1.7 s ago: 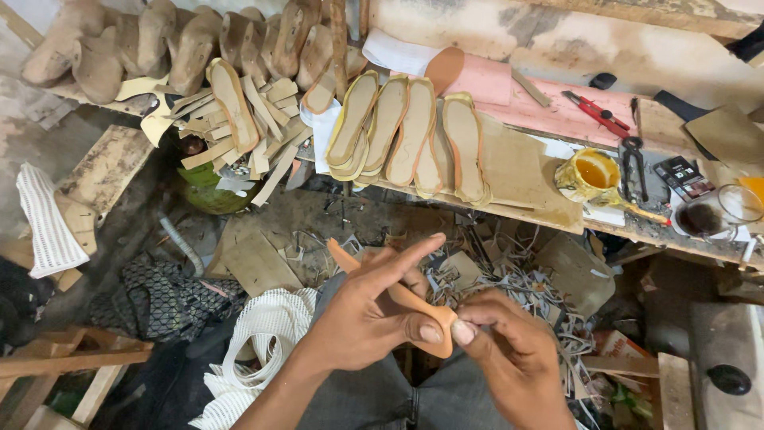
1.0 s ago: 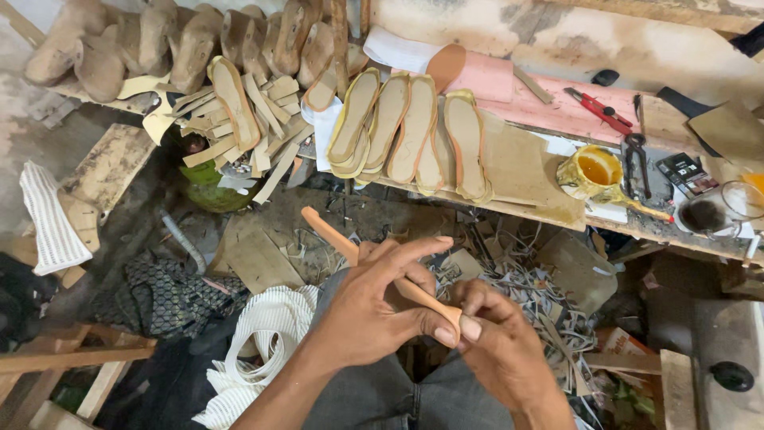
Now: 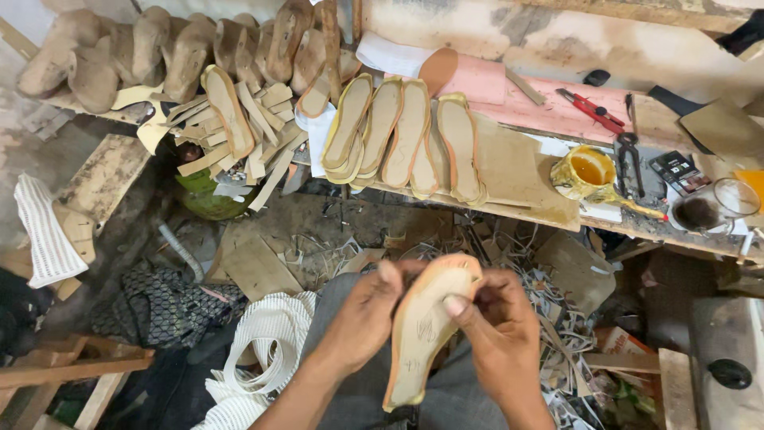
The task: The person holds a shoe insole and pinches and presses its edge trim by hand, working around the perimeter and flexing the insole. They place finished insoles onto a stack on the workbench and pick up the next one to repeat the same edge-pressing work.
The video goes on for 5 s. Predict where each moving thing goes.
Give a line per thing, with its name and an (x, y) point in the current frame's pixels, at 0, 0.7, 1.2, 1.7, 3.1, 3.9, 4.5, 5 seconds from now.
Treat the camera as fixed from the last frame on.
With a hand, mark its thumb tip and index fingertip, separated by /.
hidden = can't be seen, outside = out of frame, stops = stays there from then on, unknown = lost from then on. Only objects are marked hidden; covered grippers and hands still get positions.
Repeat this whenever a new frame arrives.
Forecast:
orange and tan insole: (424, 325) (428, 343) (406, 275) (423, 282) (437, 331) (439, 352) (446, 357) (451, 362)
left hand: (403, 270)/(443, 271) (442, 299)/(443, 264) (400, 299)/(434, 280) (428, 277)/(421, 225) (401, 254)/(395, 242) (440, 279)/(441, 252) (438, 276)/(448, 262) (444, 285)/(445, 264)
right hand: (446, 305)/(457, 283) (481, 285)/(469, 288) (472, 301)/(456, 273) (464, 328)/(450, 302) (455, 336)/(452, 295) (456, 324)/(472, 275) stops

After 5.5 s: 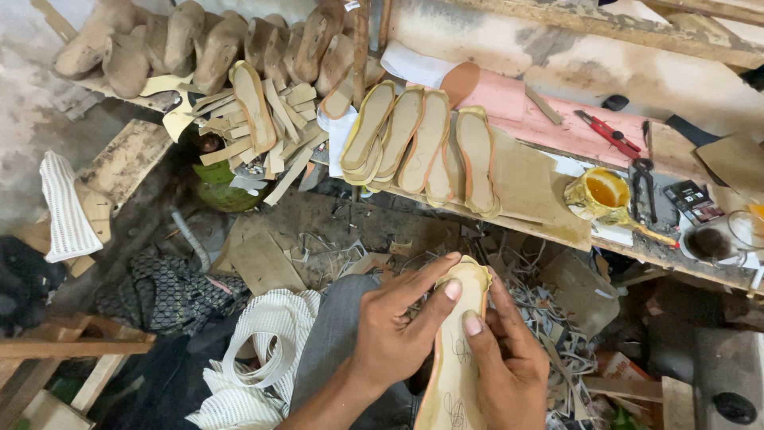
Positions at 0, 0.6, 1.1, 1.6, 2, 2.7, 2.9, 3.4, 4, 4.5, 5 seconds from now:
orange and tan insole: (454, 362) (447, 362) (448, 361) (457, 357) (453, 352) (462, 299) (456, 299) (459, 307) (456, 311) (456, 311) (451, 322)
left hand: (453, 292)/(449, 258) (446, 278)/(446, 259) (447, 278)/(453, 260) (461, 299)/(468, 279) (431, 287)/(467, 256) (459, 305)/(459, 244) (467, 311)/(459, 249) (474, 323)/(470, 255) (471, 325)/(473, 263) (473, 328)/(472, 260) (487, 358)/(493, 281)
right hand: (470, 323)/(488, 279) (458, 324)/(478, 279) (460, 328)/(480, 282) (472, 316)/(486, 283) (466, 311)/(491, 280) (488, 330)/(494, 305) (482, 324)/(494, 314) (484, 337)/(494, 326) (483, 335)/(492, 321) (491, 333)/(499, 318) (488, 346)/(487, 311)

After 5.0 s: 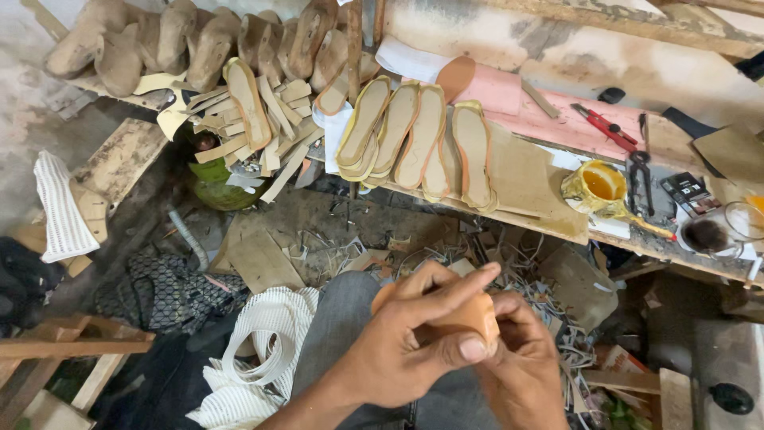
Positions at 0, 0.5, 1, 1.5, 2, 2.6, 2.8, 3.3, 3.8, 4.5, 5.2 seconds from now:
orange and tan insole: (448, 317) (447, 318) (426, 308) (437, 314) (421, 308) (430, 309) (429, 312) (430, 316) (435, 320) (426, 318) (432, 365)
left hand: (482, 352)/(488, 275) (486, 352)/(496, 279) (470, 345)/(481, 279) (477, 361)/(490, 284) (472, 353)/(488, 291) (475, 356)/(483, 287) (469, 363)/(476, 269) (468, 368)/(478, 272) (476, 378)/(479, 274) (473, 375)/(475, 273) (453, 298)/(461, 274)
right hand: (485, 340)/(484, 305) (491, 342)/(479, 320) (491, 341)/(492, 328) (476, 346)/(472, 309) (496, 337)/(485, 336) (488, 346)/(474, 335) (474, 347)/(470, 323) (491, 345)/(473, 342) (486, 358)/(479, 343) (483, 355)/(478, 342) (484, 318)/(499, 286)

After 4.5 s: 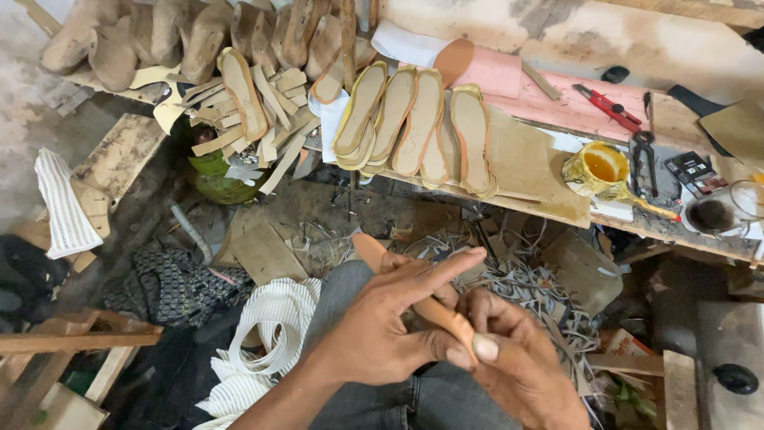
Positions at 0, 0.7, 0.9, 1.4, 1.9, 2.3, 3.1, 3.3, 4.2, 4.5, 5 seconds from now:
orange and tan insole: (424, 303) (433, 353) (416, 353) (401, 368) (405, 362) (415, 356) (420, 328) (396, 258) (404, 260) (383, 251) outside
left hand: (470, 358)/(472, 258) (450, 283)/(459, 260) (447, 280)/(462, 264) (454, 314)/(470, 280) (453, 310)/(465, 274) (450, 301)/(456, 263) (450, 311)/(473, 273) (430, 297)/(463, 283) (319, 208)/(336, 173) (264, 219)/(283, 202) (286, 208)/(304, 212)
right hand: (482, 339)/(477, 327) (483, 303)/(498, 271) (483, 309)/(494, 281) (496, 327)/(483, 329) (494, 323)/(477, 320) (485, 309)/(471, 309) (492, 310)/(479, 304) (480, 318)/(478, 294) (502, 320)/(488, 295) (470, 316)/(457, 305) outside

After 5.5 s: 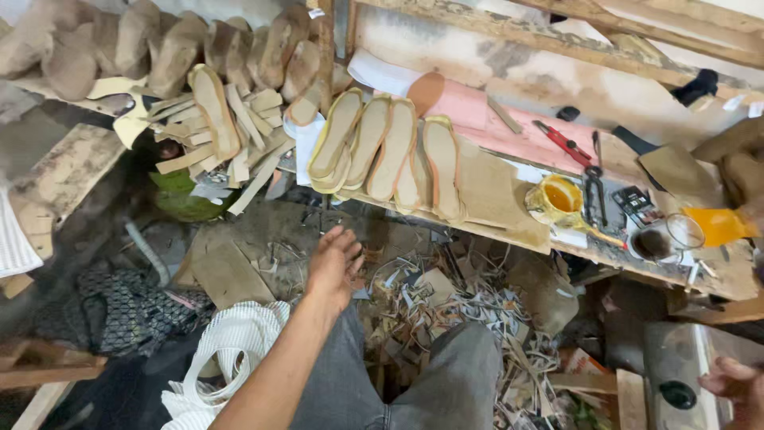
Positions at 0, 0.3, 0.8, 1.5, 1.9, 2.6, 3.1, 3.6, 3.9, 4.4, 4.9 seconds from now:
orange and tan insole with loose trim: (443, 167) (443, 167) (448, 159) (403, 238) (341, 255) (344, 235) (405, 341) (399, 357) (405, 331) (363, 341) (349, 287)
orange and tan insole with loose trim: hidden hidden hidden (415, 240) (503, 250) (439, 154) stops
left hand: (347, 237)/(342, 230) (377, 233)/(383, 223) (311, 304)/(326, 297) (424, 317)/(405, 264) (346, 280)/(363, 271) (398, 291)/(402, 261) (388, 264)/(394, 245) (412, 298)/(419, 289) (428, 319)/(426, 309) (425, 329)/(419, 302) (395, 305)/(410, 305)
right hand: (728, 345)/(723, 337) (644, 333)/(641, 317) (447, 204)/(459, 189) (415, 342)/(440, 291) (482, 316)/(498, 283) (453, 304)/(438, 292) (429, 330)/(430, 296) (443, 297)/(433, 290) (457, 301)/(444, 296) (453, 314)/(439, 312) (463, 320)/(459, 311)

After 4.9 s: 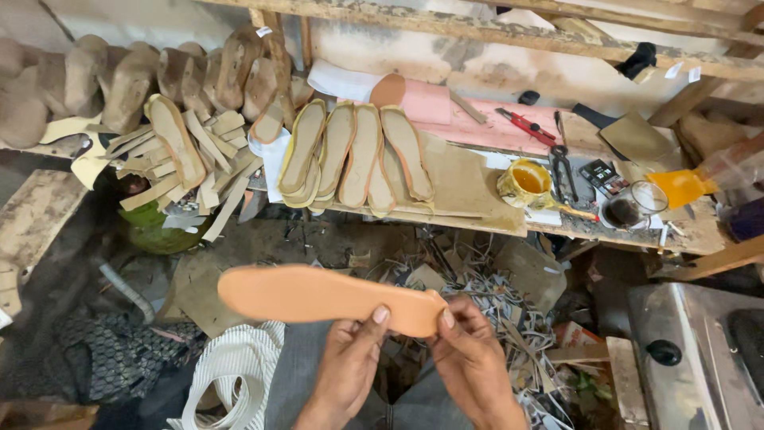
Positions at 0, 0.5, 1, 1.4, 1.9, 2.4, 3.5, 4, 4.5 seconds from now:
orange and tan insole with loose trim: (332, 299) (321, 288) (338, 272) (384, 228) (382, 252) (387, 267) (382, 267) (388, 264) (416, 194)
left hand: (383, 309)/(398, 307) (379, 298)/(394, 292) (382, 301)/(395, 301) (408, 315)/(401, 319) outside/(419, 429) (339, 386)/(305, 325) (326, 426)/(219, 354) (332, 412)/(132, 389) (336, 341)/(169, 300)
right hand: (451, 314)/(446, 306) (449, 303)/(441, 298) (449, 303)/(439, 302) (461, 294)/(450, 291) (447, 299)/(439, 298) (447, 301)/(438, 301) (446, 299)/(437, 299) (446, 293)/(434, 291) (470, 302)/(465, 286)

